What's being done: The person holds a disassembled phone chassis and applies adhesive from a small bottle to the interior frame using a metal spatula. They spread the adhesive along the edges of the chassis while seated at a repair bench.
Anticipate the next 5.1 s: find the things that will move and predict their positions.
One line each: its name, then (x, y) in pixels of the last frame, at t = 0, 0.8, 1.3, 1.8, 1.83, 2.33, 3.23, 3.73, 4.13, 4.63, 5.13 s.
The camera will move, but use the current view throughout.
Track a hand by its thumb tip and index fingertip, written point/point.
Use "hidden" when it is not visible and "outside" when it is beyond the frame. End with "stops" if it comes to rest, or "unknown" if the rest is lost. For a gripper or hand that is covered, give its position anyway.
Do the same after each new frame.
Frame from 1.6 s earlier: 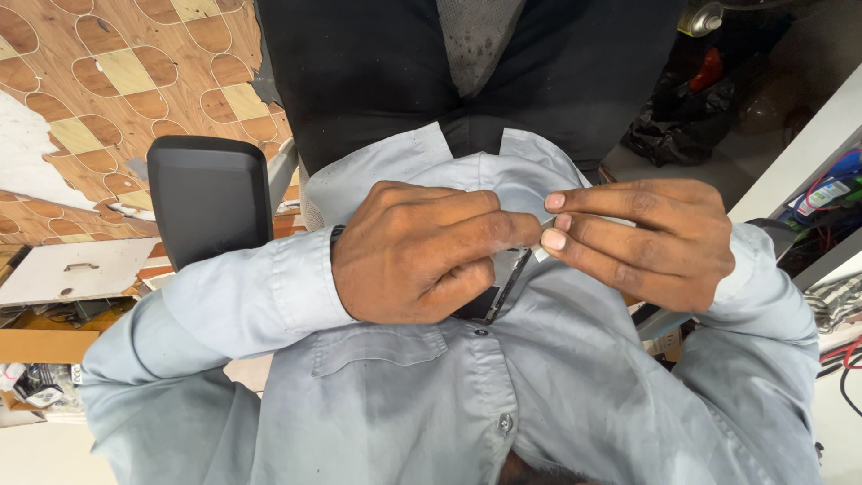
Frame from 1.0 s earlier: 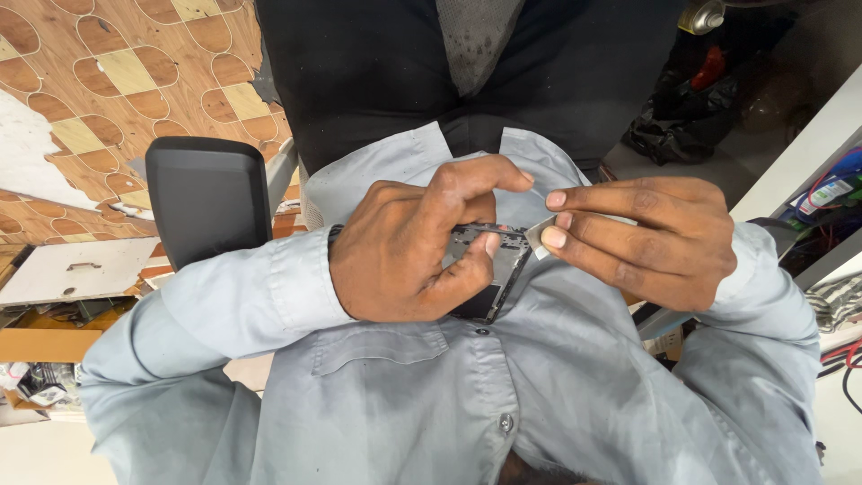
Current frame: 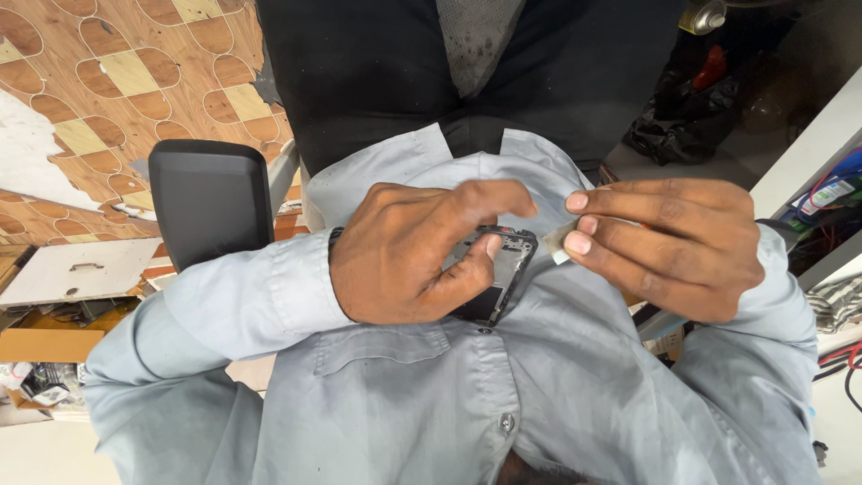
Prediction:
flat metal blade spatula: (566, 238) (587, 226) (559, 237) (559, 241) (559, 241) (559, 236) (600, 221) (604, 224) (607, 227) (611, 231) (565, 234)
left hand: (485, 235)/(512, 202) (483, 238)/(500, 217) (489, 239)/(509, 216) (488, 236)/(519, 213) (489, 235)/(520, 213) (478, 236)/(527, 214) (471, 244)/(530, 227) (465, 241)/(518, 223) (464, 238)/(517, 223) (474, 236)/(528, 219) (476, 238)/(533, 218)
right hand: (568, 236)/(573, 238) (588, 228)/(604, 223) (556, 241)/(565, 238) (559, 243)/(564, 240) (561, 243)/(565, 240) (559, 233)/(567, 238) (621, 203)/(633, 209) unknown

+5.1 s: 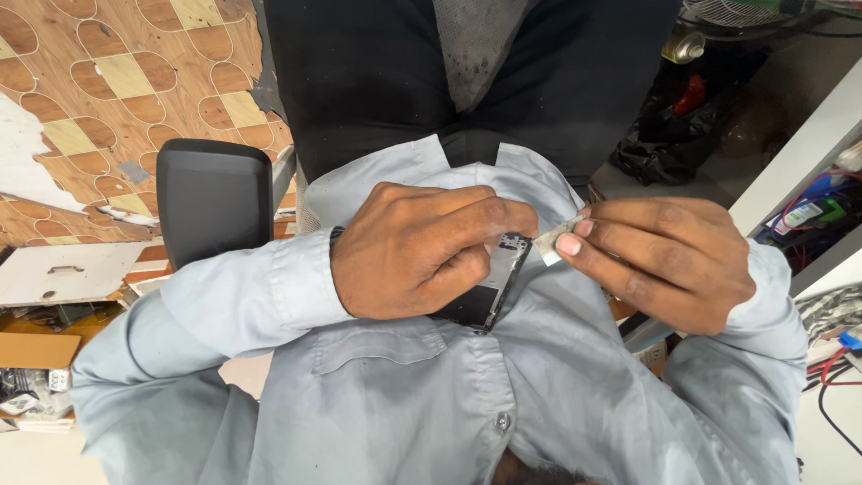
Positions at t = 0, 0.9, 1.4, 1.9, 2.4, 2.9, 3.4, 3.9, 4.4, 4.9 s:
flat metal blade spatula: (558, 238) hidden hidden hidden (585, 234) (557, 236) (554, 238) (557, 235) (561, 233) (564, 230)
left hand: (473, 241)/(528, 221) (471, 244)/(525, 227) (467, 240)/(508, 231) (476, 238)/(512, 230) (480, 237)/(535, 197) (488, 235)/(530, 201) (489, 236)/(524, 202) (487, 237)/(510, 222) (482, 234)/(510, 225) (488, 235)/(514, 219)
right hand: (566, 247)/(567, 239) (717, 111)/(737, 97) unknown

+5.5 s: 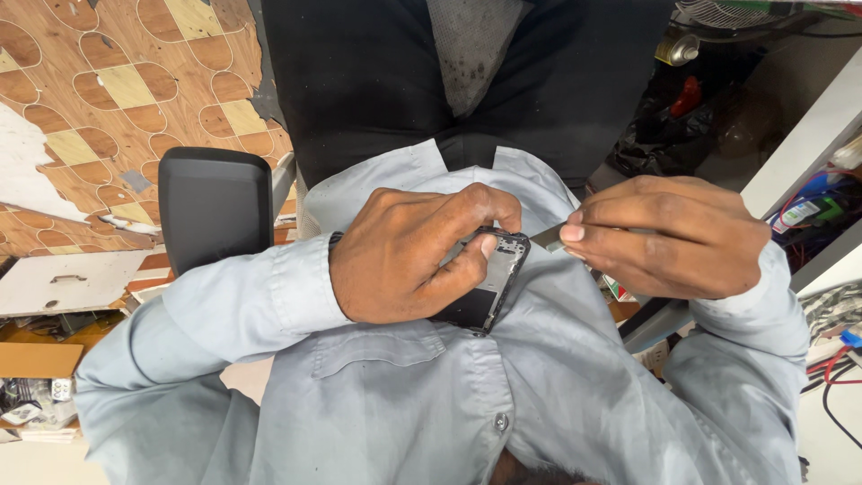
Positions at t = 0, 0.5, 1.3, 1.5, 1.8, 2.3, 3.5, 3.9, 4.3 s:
flat metal blade spatula: (555, 236) (549, 231) (555, 230) (552, 234) (547, 235) (541, 238) (539, 222) stops
left hand: (483, 239)/(505, 220) (478, 248)/(500, 220) (467, 247)/(517, 237) (469, 246)/(514, 237) (473, 245)/(511, 237) (480, 241)/(493, 211) (481, 236)/(502, 216) (481, 235)/(501, 212) (481, 237)/(496, 208)
right hand: (561, 246)/(574, 231) (571, 244)/(574, 231) (578, 227)/(586, 210) (573, 229)/(579, 217) (559, 234)/(570, 219) (555, 225)/(560, 221) (554, 210)/(546, 202) stops

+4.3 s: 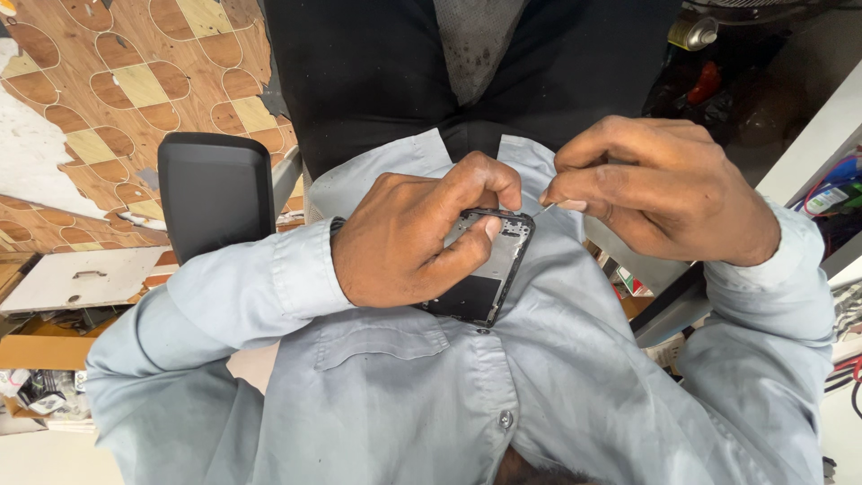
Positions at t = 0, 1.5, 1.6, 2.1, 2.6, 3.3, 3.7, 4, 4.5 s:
left hand: (486, 227)/(501, 196) (483, 223)/(514, 211) (483, 222)/(514, 210) (487, 222)/(493, 188) (485, 218)/(492, 187) (486, 216)/(493, 182) (482, 237)/(497, 173) (482, 235)/(496, 170) (471, 230)/(486, 175)
right hand: (562, 202)/(551, 189) (562, 199)/(553, 189) (565, 195)/(553, 190) (568, 185)/(550, 191) (560, 186)/(547, 190) (552, 205)/(549, 194) (567, 200)/(558, 193) (573, 188)/(564, 192) (574, 189)/(568, 191)

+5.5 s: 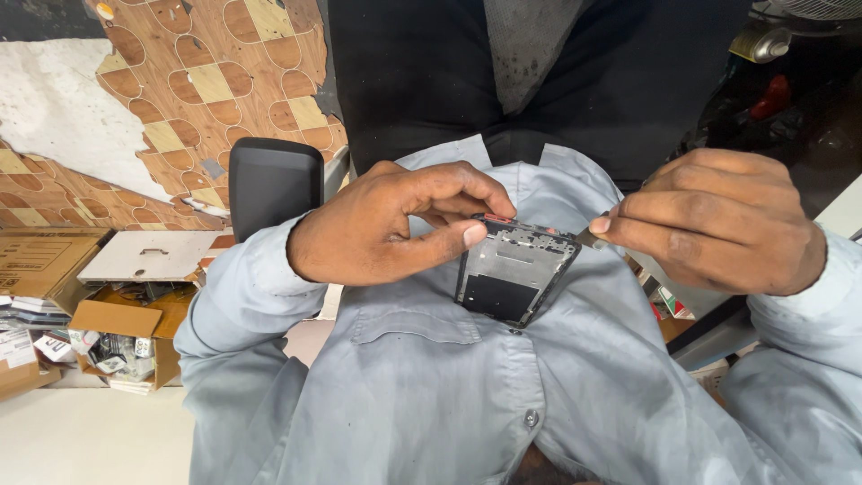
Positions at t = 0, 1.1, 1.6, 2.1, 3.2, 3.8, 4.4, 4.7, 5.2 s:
black and silver phone chassis: (513, 269) (514, 269) (516, 268) (516, 266) (513, 266) (526, 264) (594, 225) (622, 254) (600, 286)
flat metal blade spatula: (593, 233) (592, 233) (597, 228) (605, 231) (606, 238) (712, 115) outside (692, 138) (631, 202)
left hand: (476, 232)/(502, 209) (474, 228)/(485, 191) (474, 228)/(472, 197) (479, 224)/(475, 197) (471, 230)/(468, 195) (496, 229)/(497, 189) (589, 184)/(608, 152) (608, 233)/(625, 201) (592, 266)/(601, 231)
right hand: (591, 235)/(598, 227) (594, 229)/(602, 221) (608, 215)/(605, 217) (611, 217)/(613, 217) (616, 238)/(609, 230) (726, 119)/(740, 108) outside (685, 206)/(700, 156) (631, 247)/(636, 220)

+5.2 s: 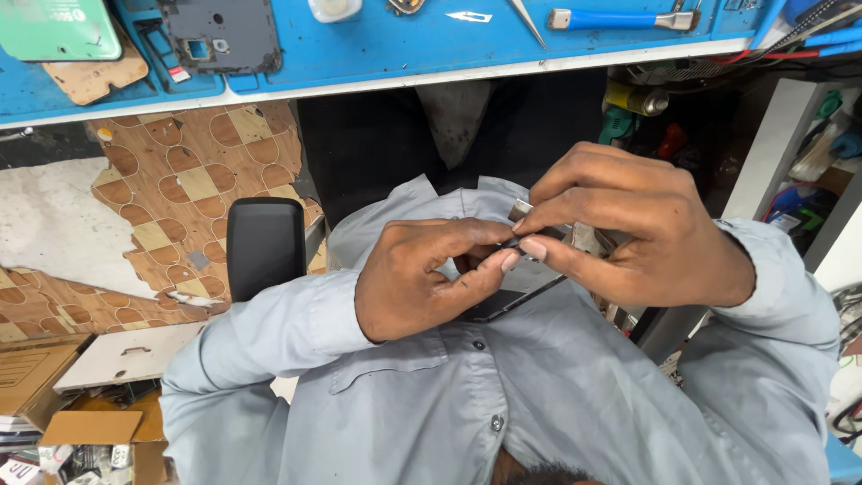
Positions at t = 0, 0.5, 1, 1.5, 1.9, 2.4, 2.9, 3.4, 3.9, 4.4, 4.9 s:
black and silver phone chassis: (517, 280) (517, 281) (495, 262) (478, 243) (486, 237) (496, 210) (497, 208) (498, 214) (480, 230) (482, 226) (486, 223)
flat metal blade spatula: (523, 212) (529, 214) (625, 57) outside (612, 60) (514, 232) (507, 227) (505, 233) outside outside (575, 174)
left hand: (511, 267)/(511, 239) (507, 267)/(511, 238) (485, 237)/(490, 216) (454, 209)/(461, 196) (464, 214)/(470, 190) (479, 229)/(476, 192) (481, 233)/(480, 194) (483, 235)/(482, 196) (469, 236)/(466, 201) (465, 231)/(464, 196) (475, 224)/(471, 179)
right hand: (532, 246)/(528, 223) (530, 239)/(522, 223) (627, 79)/(641, 53) outside (624, 70)/(640, 58) (527, 242)/(524, 231) (519, 234)/(513, 234) (515, 242)/(511, 236) (699, 8)/outside (663, 25)/(663, 7) (573, 177)/(594, 159)

